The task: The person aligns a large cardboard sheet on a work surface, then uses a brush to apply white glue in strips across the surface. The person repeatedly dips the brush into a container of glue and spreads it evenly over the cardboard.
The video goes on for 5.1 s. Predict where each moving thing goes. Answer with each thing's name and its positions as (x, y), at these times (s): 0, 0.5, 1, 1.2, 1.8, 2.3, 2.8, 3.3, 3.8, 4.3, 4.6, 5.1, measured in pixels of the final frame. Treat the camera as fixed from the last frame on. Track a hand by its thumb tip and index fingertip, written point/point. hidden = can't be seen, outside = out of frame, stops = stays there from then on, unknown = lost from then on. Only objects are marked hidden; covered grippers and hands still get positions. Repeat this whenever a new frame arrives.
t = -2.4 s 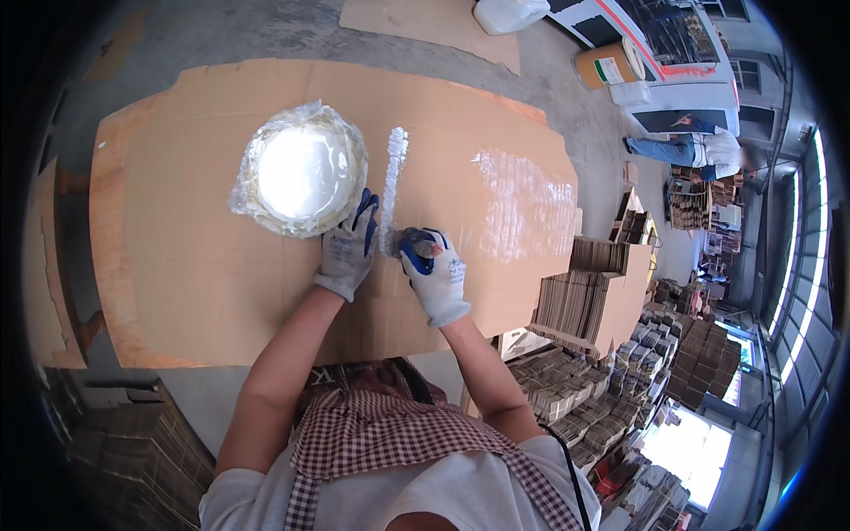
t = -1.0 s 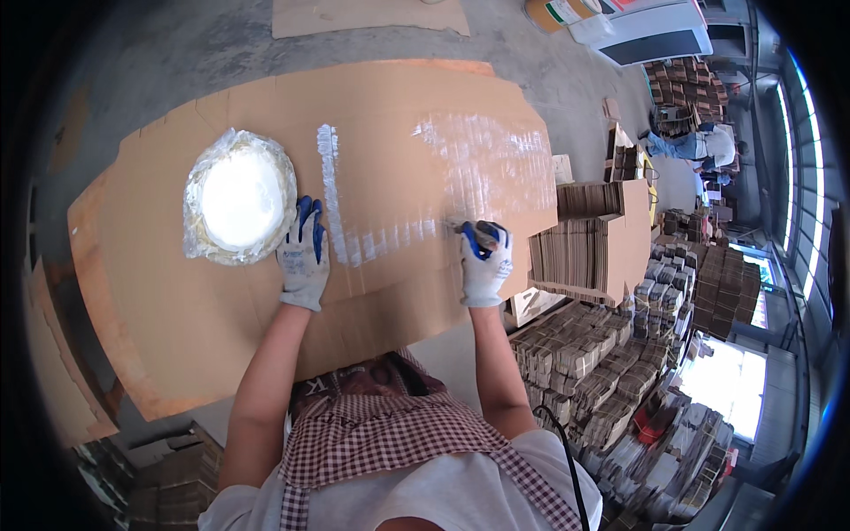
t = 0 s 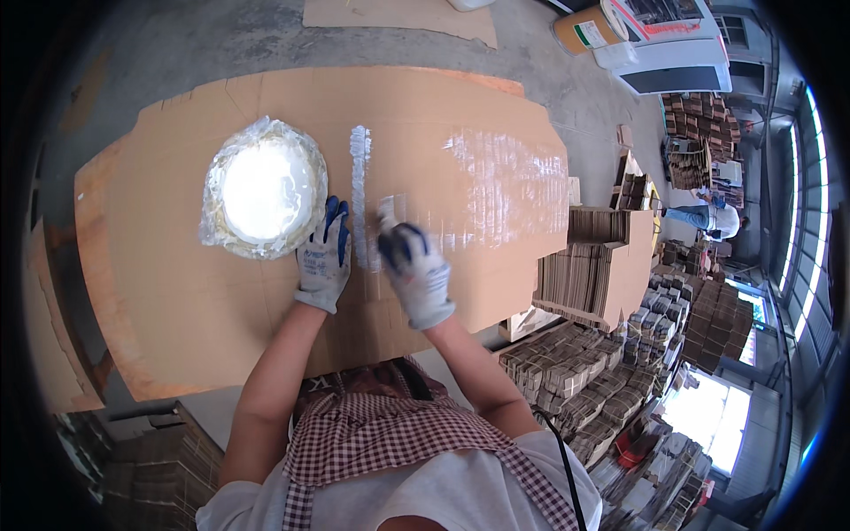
glue brush with red-tipped handle: (390, 228) (388, 220) (423, 183) (422, 163) (388, 132) (413, 139) (438, 138) (477, 139) (432, 127) (417, 143) (390, 160) (442, 170)
right hand: (390, 253)/(398, 230) (396, 248)/(383, 224) (410, 194)/(427, 172) (410, 162)/(416, 147) (375, 134)/(389, 123) (398, 142)/(406, 125) (423, 136)/(445, 132) (457, 134)/(477, 134) (423, 126)/(447, 119) (398, 152)/(409, 135) (387, 174)/(390, 149) (441, 179)/(443, 158)

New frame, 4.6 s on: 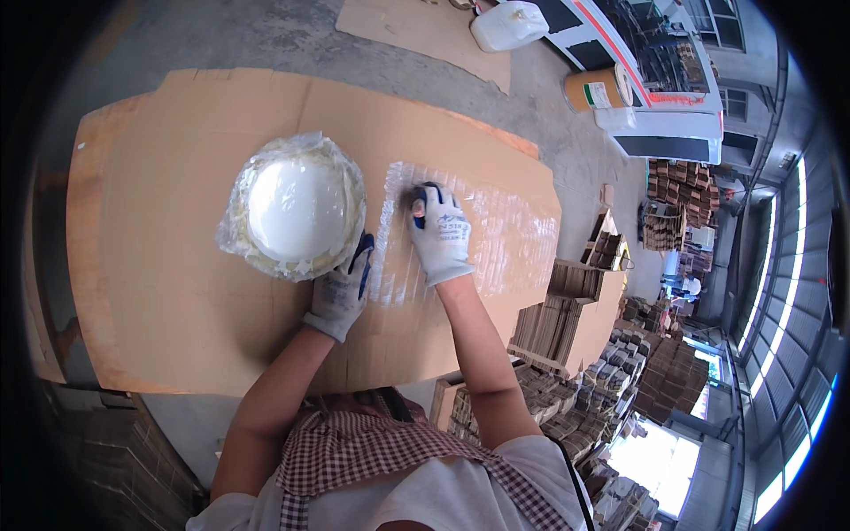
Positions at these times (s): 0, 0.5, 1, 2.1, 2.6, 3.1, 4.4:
glue brush with red-tipped handle: (417, 203) (459, 220) (448, 220) (443, 221) (455, 235) (434, 232) (416, 179)
right hand: (411, 216)/(419, 192) (455, 229)/(462, 209) (451, 233)/(452, 212) (433, 225)/(446, 212) (451, 248)/(458, 229) (417, 240)/(429, 218) (407, 188)/(417, 169)

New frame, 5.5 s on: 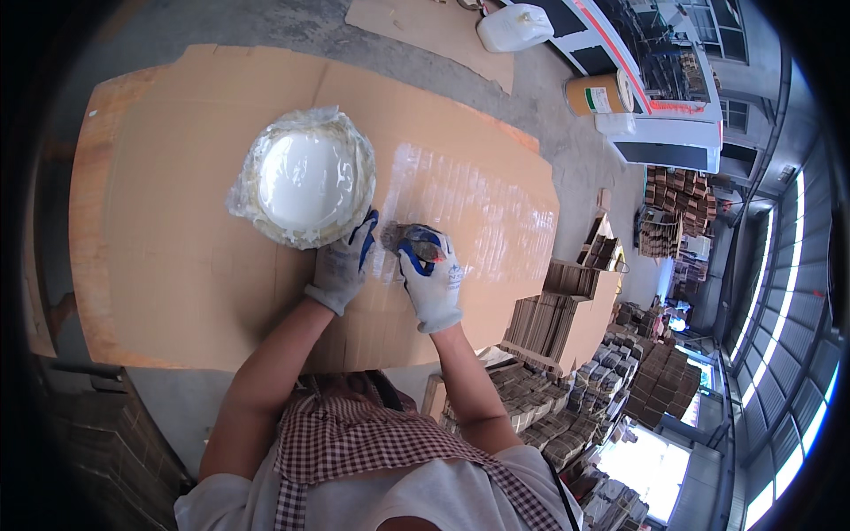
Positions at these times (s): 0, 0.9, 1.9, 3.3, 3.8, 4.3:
glue brush with red-tipped handle: (412, 244) (411, 286) (443, 230) (493, 215) (451, 266) (459, 269)
right hand: (400, 251)/(411, 232) (399, 292)/(419, 275) (439, 251)/(442, 227) (487, 222)/(500, 206) (440, 268)/(457, 258) (451, 265)/(467, 261)

